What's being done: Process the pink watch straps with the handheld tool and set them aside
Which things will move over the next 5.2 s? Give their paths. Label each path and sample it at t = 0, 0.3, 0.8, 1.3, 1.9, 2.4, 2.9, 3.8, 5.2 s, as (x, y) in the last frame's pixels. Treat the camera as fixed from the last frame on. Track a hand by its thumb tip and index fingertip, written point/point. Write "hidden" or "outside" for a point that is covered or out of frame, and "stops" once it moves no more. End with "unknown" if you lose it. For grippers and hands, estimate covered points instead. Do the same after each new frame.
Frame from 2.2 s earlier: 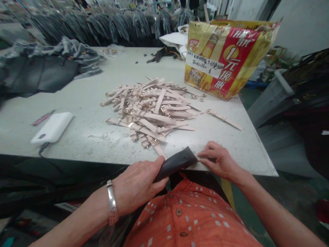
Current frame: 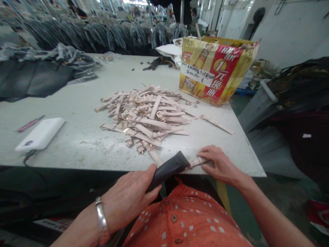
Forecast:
black handheld trimmer: (168, 170) (168, 170) (159, 168) (106, 160) (124, 168) (150, 168) (159, 167) (176, 159) (174, 157)
pink buckled strap: (202, 161) (198, 163) (205, 142) (220, 126) stops
pink buckled strap: (153, 154) (153, 154) (153, 154) (153, 154) (177, 158) (187, 167) (187, 155) (193, 153) (195, 154)
left hand: (158, 186)/(157, 179) (158, 186)/(158, 177) (149, 184)/(149, 180) (104, 181)/(100, 181) (117, 187)/(113, 183) (142, 187)/(138, 183) (150, 184)/(147, 181) (167, 170)/(164, 168) (166, 168)/(162, 164)
right hand: (204, 164)/(198, 157) (198, 166)/(195, 162) (203, 145)/(202, 140) (184, 141)/(185, 136) (188, 154)/(181, 154) (193, 171)/(183, 164) (187, 160)/(182, 155) (194, 159)/(187, 156) (195, 158)/(186, 155)

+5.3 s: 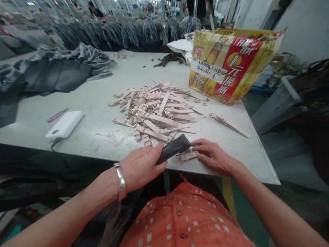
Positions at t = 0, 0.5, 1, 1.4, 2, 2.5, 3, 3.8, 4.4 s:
black handheld trimmer: (172, 149) (163, 160) (163, 169) (165, 167) (163, 170) (167, 167) (170, 167) (185, 161) (189, 160)
pink buckled strap: (196, 155) (195, 159) (192, 161) (193, 161) (194, 160) (196, 159) (198, 160) (203, 158) (204, 158)
left hand: (165, 162)/(161, 158) (153, 176)/(151, 171) (151, 184)/(150, 180) (154, 181)/(154, 175) (153, 185)/(152, 179) (158, 182)/(155, 177) (160, 181)/(157, 177) (179, 172)/(174, 168) (180, 171)/(174, 167)
right hand: (200, 157)/(192, 154) (200, 160)/(194, 157) (197, 162)/(191, 160) (193, 164)/(192, 164) (192, 149)/(192, 150) (200, 157)/(196, 154) (203, 160)/(197, 157) (204, 157)/(197, 157) (204, 157)/(198, 156)

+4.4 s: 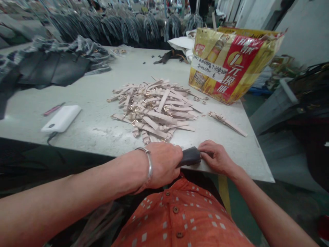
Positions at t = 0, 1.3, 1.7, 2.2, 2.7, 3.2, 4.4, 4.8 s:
black handheld trimmer: (187, 156) (174, 158) (170, 146) (172, 158) (152, 165) (140, 167) (153, 159) (157, 157)
pink buckled strap: (202, 154) (199, 155) (196, 156) (198, 155) (225, 123) (231, 127) stops
pink buckled strap: (153, 131) (153, 131) (153, 131) (153, 131) (153, 131) (153, 131) (195, 148) (192, 153)
left hand: (179, 167)/(173, 163) (167, 170)/(163, 164) (165, 159)/(159, 155) (163, 169)/(160, 166) (144, 179)/(143, 174) (130, 185)/(130, 178) (144, 175)/(142, 172) (149, 172)/(146, 169)
right hand: (203, 154)/(197, 154) (203, 154)/(196, 153) (202, 157)/(196, 153) (198, 157)/(195, 154) (224, 126)/(224, 124) (169, 136)/(167, 130) (198, 149)/(196, 143) (190, 157)/(189, 152)

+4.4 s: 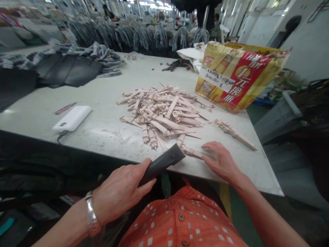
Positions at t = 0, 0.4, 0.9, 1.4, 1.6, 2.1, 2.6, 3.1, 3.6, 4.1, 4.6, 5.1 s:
black handheld trimmer: (162, 163) (166, 161) (175, 161) (170, 159) (177, 155) (164, 160) (165, 167) (169, 170) (170, 169) (170, 167) stops
pink buckled strap: (202, 154) (199, 160) (202, 160) (200, 161) (202, 161) (200, 161) (199, 169) (197, 167) (198, 167) (198, 166) (203, 167) (203, 166)
left hand: (153, 179)/(150, 176) (158, 176)/(154, 173) (167, 172)/(164, 170) (163, 171)/(160, 168) (169, 167)/(165, 163) (157, 175)/(152, 173) (155, 183)/(153, 178) (158, 183)/(157, 179) (158, 180)/(157, 177) (159, 178)/(157, 173) (158, 176)/(156, 172) (161, 177)/(159, 172)
right hand: (205, 156)/(203, 149) (197, 163)/(195, 158) (199, 164)/(196, 157) (197, 165)/(194, 159) (197, 164)/(195, 159) (201, 164)/(197, 162) (201, 172)/(197, 173) (198, 169)/(197, 168) (199, 169)/(194, 168) (199, 168)/(193, 168) (201, 171)/(197, 163) (202, 170)/(197, 162)

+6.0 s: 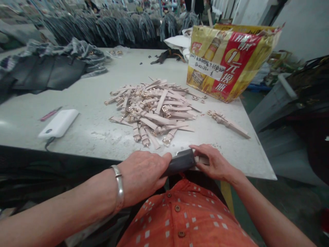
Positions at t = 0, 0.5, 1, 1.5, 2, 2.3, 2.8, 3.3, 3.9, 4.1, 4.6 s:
black handheld trimmer: (178, 163) (170, 157) (174, 156) (168, 157) (156, 153) (156, 153) (155, 154) (153, 160) (136, 164) (138, 163) (149, 165)
pink buckled strap: (200, 160) (199, 157) (199, 157) (196, 157) (194, 157) (192, 156) (191, 155) (194, 144) (224, 129) stops
pink buckled strap: (171, 133) (171, 133) (171, 133) (171, 133) (171, 133) (171, 133) (171, 133) (171, 133) (171, 133) (172, 134) (180, 151)
left hand: (166, 175)/(165, 169) (160, 170)/(159, 162) (162, 163)/(160, 158) (158, 167)/(156, 162) (147, 165)/(145, 159) (147, 165)/(145, 161) (146, 168)/(144, 165) (143, 174)/(142, 172) (127, 182)/(127, 178) (128, 181)/(128, 178) (138, 180)/(138, 176)
right hand: (199, 163)/(189, 147) (199, 162)/(193, 149) (196, 160)/(192, 155) (196, 160)/(192, 154) (196, 160)/(192, 155) (194, 159)/(192, 155) (191, 159)/(188, 152) (194, 148)/(191, 142) (186, 134)/(178, 131) (170, 138)/(167, 137) (179, 156)/(175, 151)

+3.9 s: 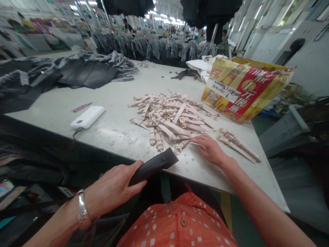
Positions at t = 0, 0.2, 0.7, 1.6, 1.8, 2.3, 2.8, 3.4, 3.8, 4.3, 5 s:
black handheld trimmer: (153, 165) (156, 165) (164, 169) (171, 163) (173, 164) (174, 164) (175, 163) (178, 163) (177, 161) (191, 162) (191, 162)
pink buckled strap: (184, 143) (185, 144) (191, 162) (196, 163) (196, 163) (197, 164) (200, 163) (203, 164) (203, 164) (209, 164) (210, 163)
left hand: (145, 180)/(143, 177) (146, 180)/(144, 177) (154, 181)/(153, 177) (162, 174)/(160, 171) (164, 175)/(160, 173) (165, 175)/(162, 172) (165, 175)/(161, 173) (169, 172)/(165, 169) (169, 171)/(165, 169) (182, 171)/(179, 167) (182, 172)/(178, 167)
right hand: (199, 146)/(193, 142) (184, 148)/(181, 146) (191, 166)/(187, 161) (195, 164)/(191, 161) (198, 165)/(194, 163) (198, 165)/(194, 163) (207, 166)/(198, 159) (210, 167)/(204, 162) (210, 167)/(204, 162) (210, 167)/(204, 163) (210, 167)/(205, 155)

